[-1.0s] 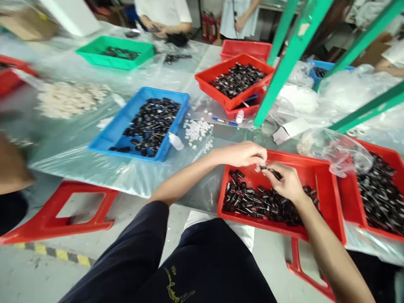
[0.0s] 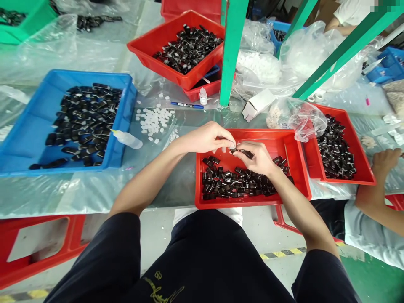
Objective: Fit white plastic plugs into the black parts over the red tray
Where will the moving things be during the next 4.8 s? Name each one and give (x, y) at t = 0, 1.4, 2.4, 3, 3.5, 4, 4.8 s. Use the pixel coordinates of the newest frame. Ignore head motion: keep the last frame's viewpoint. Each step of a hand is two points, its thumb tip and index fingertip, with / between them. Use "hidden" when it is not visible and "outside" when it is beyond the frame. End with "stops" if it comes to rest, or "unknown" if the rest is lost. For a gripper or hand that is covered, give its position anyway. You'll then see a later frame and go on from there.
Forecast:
handful of black plastic parts: (244, 153) (252, 150) (249, 149) (245, 147) (216, 97) (188, 50) hidden
single black plastic part: hidden (243, 139) (239, 136) (204, 146) stops
left hand: (234, 145)/(234, 151) (242, 149)/(245, 132) (241, 142)/(240, 129) (224, 107)/(226, 97) (222, 138)/(232, 144) (209, 134)/(225, 137) (131, 60)/(161, 84)
right hand: (233, 153)/(232, 154) (241, 140)/(246, 151) (250, 128)/(238, 137) (247, 133)/(238, 136) unknown

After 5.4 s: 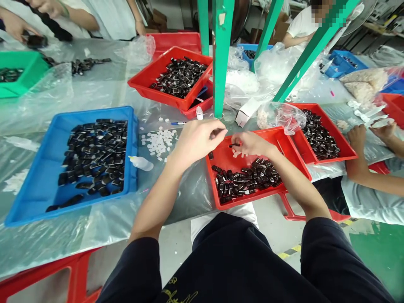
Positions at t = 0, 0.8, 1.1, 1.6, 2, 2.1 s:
small stack of black plastic parts: (234, 146) (247, 125) (244, 123) (241, 127) (237, 129) (238, 129)
left hand: (224, 132)/(224, 135) (234, 155)/(242, 151) (235, 153)/(239, 154) (230, 128)/(233, 127) (231, 131)/(234, 131) (233, 131)/(235, 131)
right hand: (233, 148)/(233, 147) (240, 125)/(243, 130) (242, 126)/(241, 129) (238, 130)/(236, 132) (236, 133)/(235, 133) (236, 133)/(235, 134)

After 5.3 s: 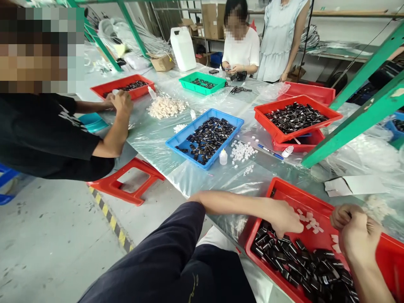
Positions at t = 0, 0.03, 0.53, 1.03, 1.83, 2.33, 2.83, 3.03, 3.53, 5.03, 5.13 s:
small stack of black plastic parts: hidden hidden hidden hidden (346, 212) (330, 211) (329, 209) (332, 208) (332, 205) stops
left hand: (283, 234)/(284, 231) (281, 237)/(282, 234) (278, 242)/(278, 232) (291, 231)/(289, 231) (291, 215)/(291, 219) (325, 197)/(323, 194) (326, 197)/(327, 197) (326, 197)/(329, 198) (323, 196)/(328, 201) (321, 206)/(329, 197) (322, 206)/(333, 199)
right hand: (342, 206)/(358, 226) (342, 207)/(358, 227) (333, 199)/(337, 220) (337, 201)/(331, 204) (335, 197)/(329, 199) (319, 203)/(318, 206) (320, 202)/(319, 206) (321, 201)/(319, 206) (322, 200)/(320, 207) (327, 198)/(325, 206) (328, 198)/(325, 205)

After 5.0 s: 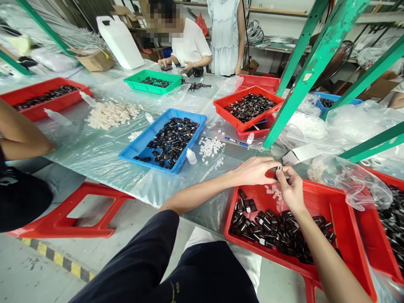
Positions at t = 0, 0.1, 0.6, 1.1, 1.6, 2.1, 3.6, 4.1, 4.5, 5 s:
small stack of black plastic parts: (281, 173) (282, 174) (283, 175) (285, 173) (281, 177) (278, 173) (284, 179) (283, 181) (280, 182) (278, 183)
small white plastic plugs: hidden hidden hidden hidden hidden hidden hidden (270, 160) (277, 175) (277, 179)
left hand: (276, 178)/(281, 169) (277, 177)/(283, 169) (277, 180)/(285, 169) (285, 178)/(286, 173) (281, 183)/(285, 181) (279, 179)/(284, 171) (224, 150)/(227, 149) (271, 163)/(271, 163) (280, 178)/(277, 180) (280, 179)/(277, 181)
right hand: (277, 170)/(279, 176) (278, 169)/(279, 175) (278, 169)/(280, 177) (295, 164)/(278, 170) (295, 165)/(277, 162) (273, 186)/(272, 170) (270, 174)/(277, 176) (267, 175)/(274, 178) (268, 179)/(273, 179) (266, 180)/(269, 179)

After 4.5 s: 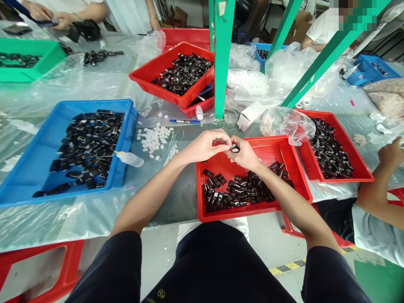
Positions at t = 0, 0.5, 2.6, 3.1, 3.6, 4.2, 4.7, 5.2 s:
right hand: (223, 150)/(228, 149) (222, 152)/(226, 150) (227, 145)/(232, 147) (222, 145)/(225, 146) (226, 142)/(225, 149) (224, 145)/(223, 152) (230, 156)/(230, 159) (227, 150)/(233, 154)

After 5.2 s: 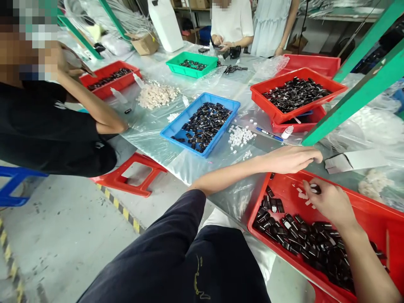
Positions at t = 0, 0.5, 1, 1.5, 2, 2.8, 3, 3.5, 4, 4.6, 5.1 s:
small stack of black plastic parts: (314, 188) (336, 189) (339, 189) (339, 188) (330, 186) (321, 188) (321, 188) (322, 188) (326, 188) (319, 186) (332, 187)
small white plastic plugs: hidden hidden hidden (325, 174) (327, 175) (321, 188) (320, 188) (322, 187) (327, 185) (325, 186) (346, 188)
left hand: (311, 159)/(319, 168) (317, 173)/(319, 181) (326, 175)/(324, 181) (323, 175)/(322, 177) (326, 176)/(322, 178) (320, 186)/(317, 189) (320, 187)/(317, 189) (325, 188)/(318, 190) (332, 187)/(321, 182) (325, 186)/(322, 185) (344, 191)/(344, 192)
right hand: (304, 183)/(308, 190) (312, 175)/(316, 176) (312, 175)/(321, 177) (320, 178)/(323, 178) (316, 177)/(317, 177) (309, 186)/(307, 182) (307, 187)/(306, 183) (308, 184)/(309, 185) (304, 180)/(310, 182) (298, 182)/(306, 179) (309, 180)/(315, 180)

